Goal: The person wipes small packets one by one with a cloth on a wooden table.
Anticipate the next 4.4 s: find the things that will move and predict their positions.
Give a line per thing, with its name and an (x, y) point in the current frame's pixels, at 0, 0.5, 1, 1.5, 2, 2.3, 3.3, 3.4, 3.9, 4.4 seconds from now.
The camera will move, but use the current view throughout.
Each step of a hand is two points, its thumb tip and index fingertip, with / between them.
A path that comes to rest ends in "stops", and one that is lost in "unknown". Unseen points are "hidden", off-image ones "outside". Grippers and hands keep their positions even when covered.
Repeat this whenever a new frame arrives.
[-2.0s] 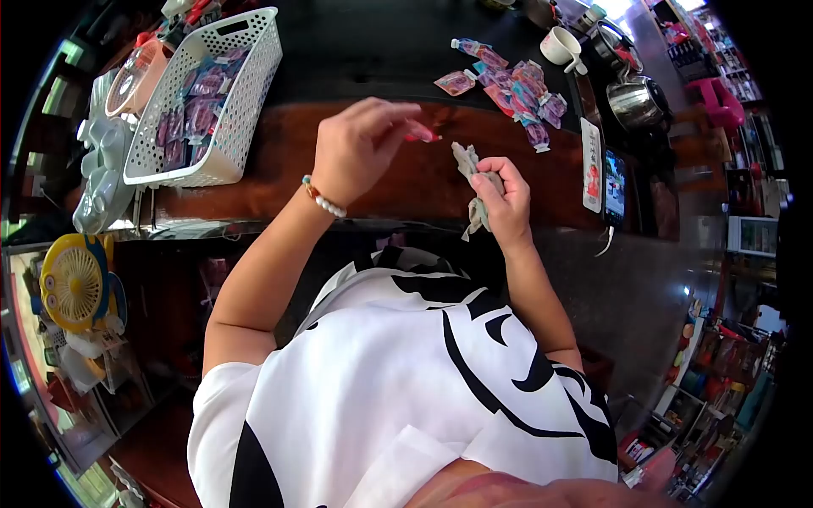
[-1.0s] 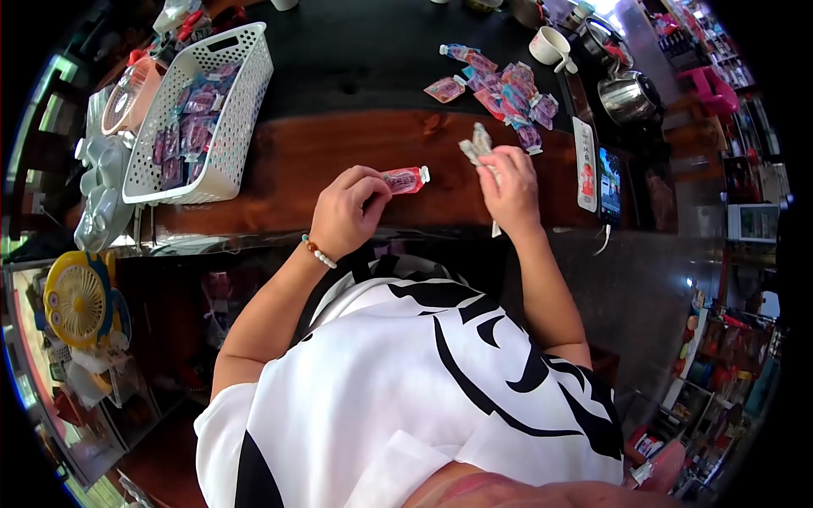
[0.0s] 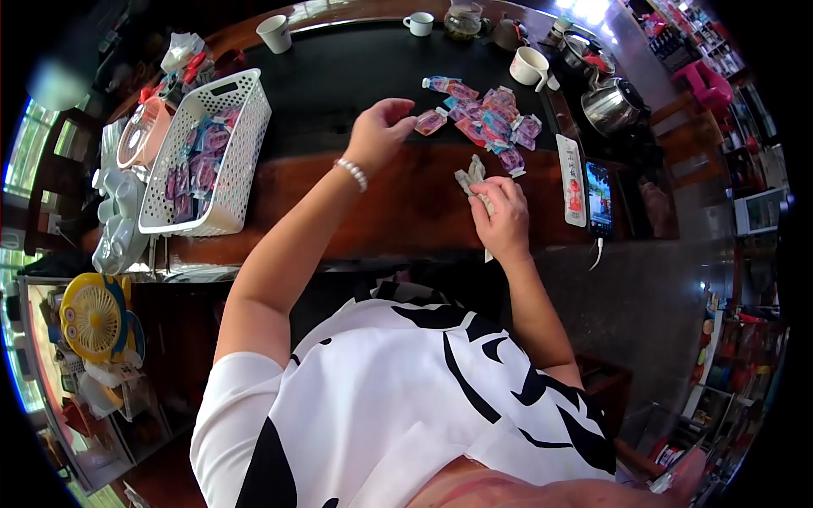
grey wiping cloth: (475, 179) (473, 183) (473, 180) (480, 196) (483, 208) (485, 215) (391, 186) (365, 189) (407, 183) (410, 183)
purple packet: hidden hidden hidden hidden (409, 172) (391, 210) (384, 213) (387, 212) (400, 206) (368, 250)
blue packet: (440, 85) (440, 85) (455, 72) (434, 95) stops
bunch of colourful packets: (490, 122) (502, 128) (499, 131) (491, 140) (485, 144) stops
left hand: (413, 114)/(410, 104) (510, 104)/(473, 75) (492, 113)/(497, 99) (469, 140)/(466, 125) (399, 160)/(407, 155) (373, 216)/(377, 205) (369, 233)/(374, 225) (370, 234)/(374, 224) (396, 221)/(395, 198) (394, 226)/(398, 206)
right hand: (472, 200)/(474, 190) (473, 200)/(474, 189) (473, 201)/(475, 191) (471, 199)/(475, 191) (466, 205)/(474, 199) (467, 208)/(473, 206) (398, 208)/(395, 195) (378, 215)/(374, 200) (418, 200)/(417, 189) (419, 201)/(417, 190)

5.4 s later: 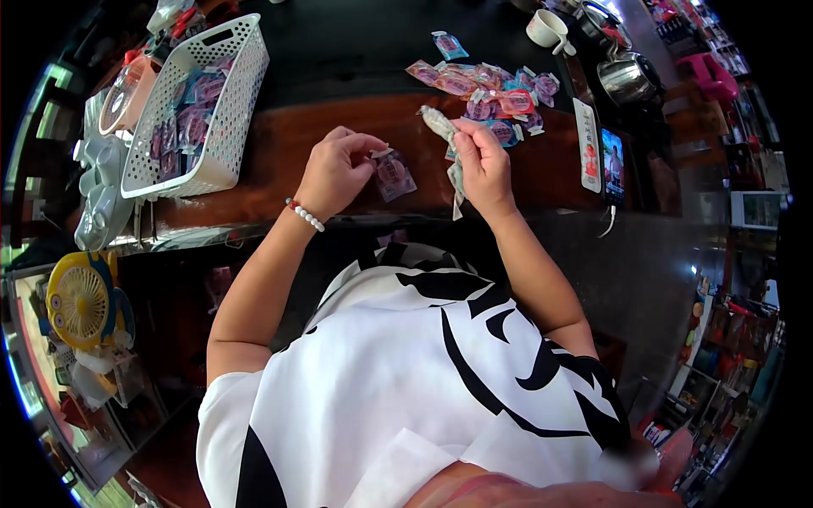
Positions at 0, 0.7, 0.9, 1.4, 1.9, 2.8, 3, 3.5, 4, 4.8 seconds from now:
grey wiping cloth: (447, 137) (394, 195) (423, 191) (430, 141) (390, 138) (518, 155) (526, 156) (514, 172) (529, 183) (506, 178)
purple packet: (394, 175) (394, 163) (392, 169) (404, 176) (400, 179) (221, 74) hidden hidden hidden hidden
left hand: (366, 162)/(378, 151) (372, 157)/(376, 141) (377, 155)/(380, 147) (377, 197)/(385, 192) (379, 197)/(383, 193) (188, 102)/(194, 92) (173, 105)/(158, 95) (466, 123)/(460, 104) (457, 122)/(456, 116) (467, 118)/(462, 114)
right hand: (454, 135)/(450, 128) (419, 218)/(407, 215) (446, 207)/(437, 207) (437, 153)/(432, 132) (410, 157)/(406, 141) (532, 165)/(529, 158) (535, 163)/(534, 158) (513, 173)/(527, 178) (521, 185)/(547, 163) (497, 185)/(515, 154)

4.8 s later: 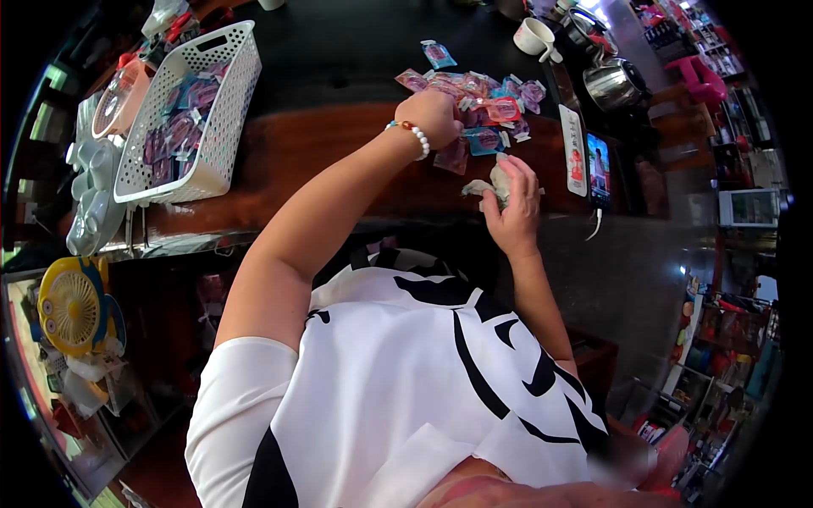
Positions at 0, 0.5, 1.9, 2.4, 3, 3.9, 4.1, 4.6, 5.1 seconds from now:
grey wiping cloth: (493, 184) (491, 186) (435, 177) (422, 174) (457, 167) (383, 181) (390, 194) (422, 205) (429, 173)
orange-pink packet: (451, 156) (451, 156) (399, 170) (395, 169) (403, 170) (403, 158) (402, 165) (404, 173) (366, 167)
left hand: (455, 125)/(450, 121) (455, 135)/(447, 130) (374, 162)/(367, 164) (372, 161)/(365, 163) (381, 202)/(389, 197) (377, 213)/(380, 205) (370, 201)/(371, 187) (414, 162)/(409, 147) (351, 156)/(345, 160)
right hand: (484, 191)/(501, 160) (480, 194)/(501, 160) (440, 190)/(434, 170) (428, 188)/(423, 174) (453, 173)/(459, 156) (398, 204)/(386, 192) (410, 217)/(398, 209) (433, 215)/(423, 207) (423, 175)/(423, 165)

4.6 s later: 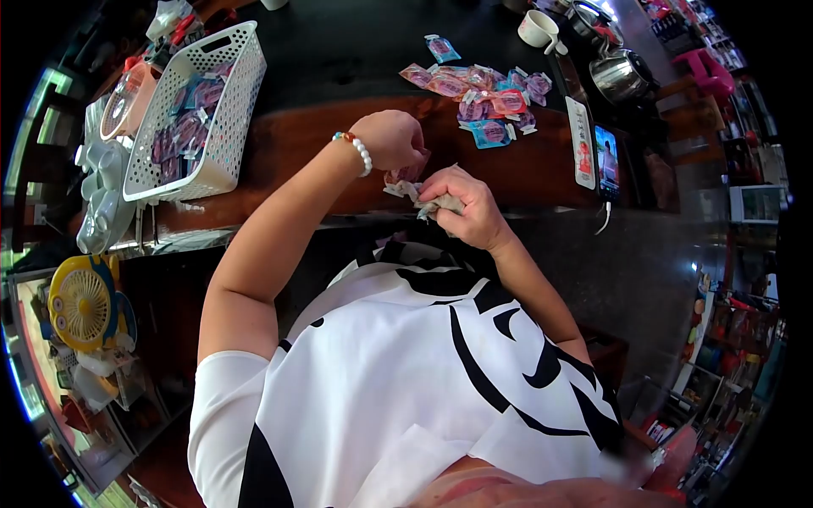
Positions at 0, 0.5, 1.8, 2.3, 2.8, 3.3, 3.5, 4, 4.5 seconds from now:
grey wiping cloth: (427, 198) (434, 166) (373, 155) (432, 162) (440, 165) stops
orange-pink packet: (409, 166) (372, 161) hidden (385, 157) hidden hidden hidden hidden hidden
left hand: (419, 156)/(414, 141) (356, 150)/(351, 155) (370, 186)/(372, 179) (365, 176)/(366, 173) (207, 103)/(226, 86) (446, 94)/(459, 67) (455, 98)/(469, 88) (424, 108)/(435, 88) (424, 104)/(427, 100)
right hand: (438, 208)/(428, 200) (428, 168)/(427, 158) (388, 169)/(379, 157) (440, 179)/(433, 163) (449, 184)/(441, 168) stops

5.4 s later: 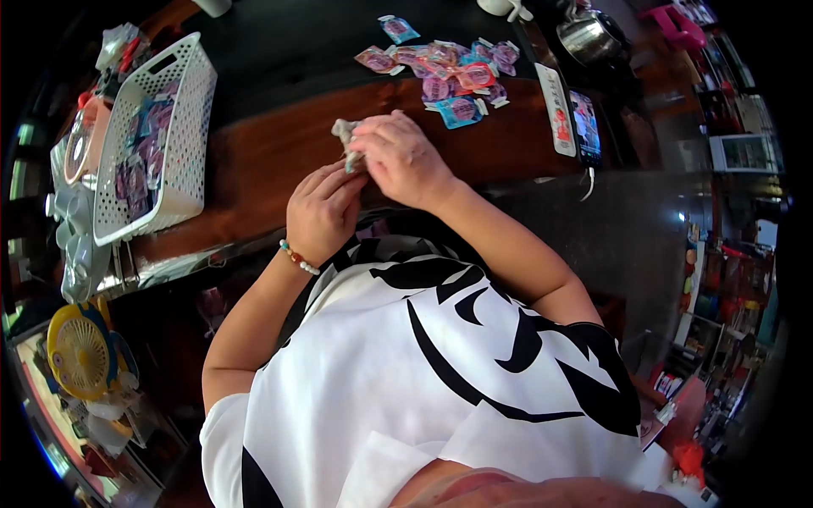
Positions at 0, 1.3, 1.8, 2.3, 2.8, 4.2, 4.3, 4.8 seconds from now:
grey wiping cloth: (349, 144) (368, 179) (429, 166) (444, 142) (367, 131) (413, 153) (418, 149) (421, 150)
orange-pink packet: hidden (370, 140) (366, 160) (372, 153) (366, 159) (381, 144) (382, 145) hidden
left hand: (349, 194)/(360, 178) (336, 156)/(341, 139) (376, 136)/(379, 127) (367, 189)/(369, 184) (365, 208)/(372, 186) (378, 154)/(365, 140) (379, 154)/(370, 145) (140, 94)/(111, 97)
right hand: (366, 156)/(356, 149) (386, 191)/(376, 186) (429, 171)/(418, 160) (452, 139)/(443, 121) (382, 148)/(373, 136) (425, 166)/(416, 156) (428, 162)/(419, 151) (428, 163)/(421, 149)

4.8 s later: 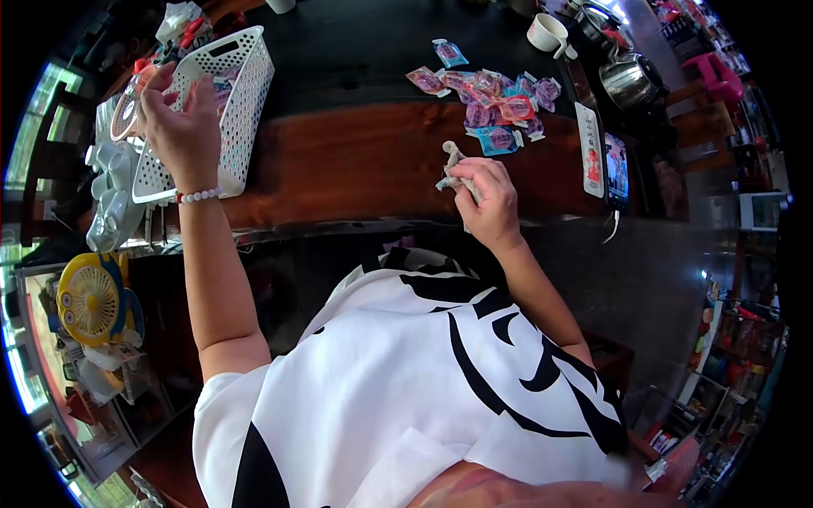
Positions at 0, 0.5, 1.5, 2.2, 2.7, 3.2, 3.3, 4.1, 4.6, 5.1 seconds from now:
grey wiping cloth: (456, 171) (455, 171) (467, 173) (377, 148) (392, 146) (437, 160) (450, 163) (472, 173) (391, 176) (384, 179)
orange-pink packet: (426, 80) (430, 80) (398, 160) (385, 158) (375, 158) (396, 160) (411, 163) (427, 151) (409, 157) (404, 160)
left hand: (204, 72)/(176, 68) (427, 86)/(415, 67) (373, 174)/(373, 161) (366, 192)/(374, 179) (361, 187)/(368, 173) (382, 176)/(389, 151) (403, 174)/(413, 148) (408, 159)/(414, 154) (384, 208)/(390, 197) (377, 207)/(377, 198)
right hand: (462, 185)/(457, 170) (463, 186)/(457, 172) (463, 177)/(462, 164) (392, 179)/(375, 169) (400, 176)/(388, 166) (448, 183)/(439, 176) (457, 182)/(450, 172) (474, 165)/(468, 153) (405, 195)/(393, 187) (405, 204)/(390, 196)

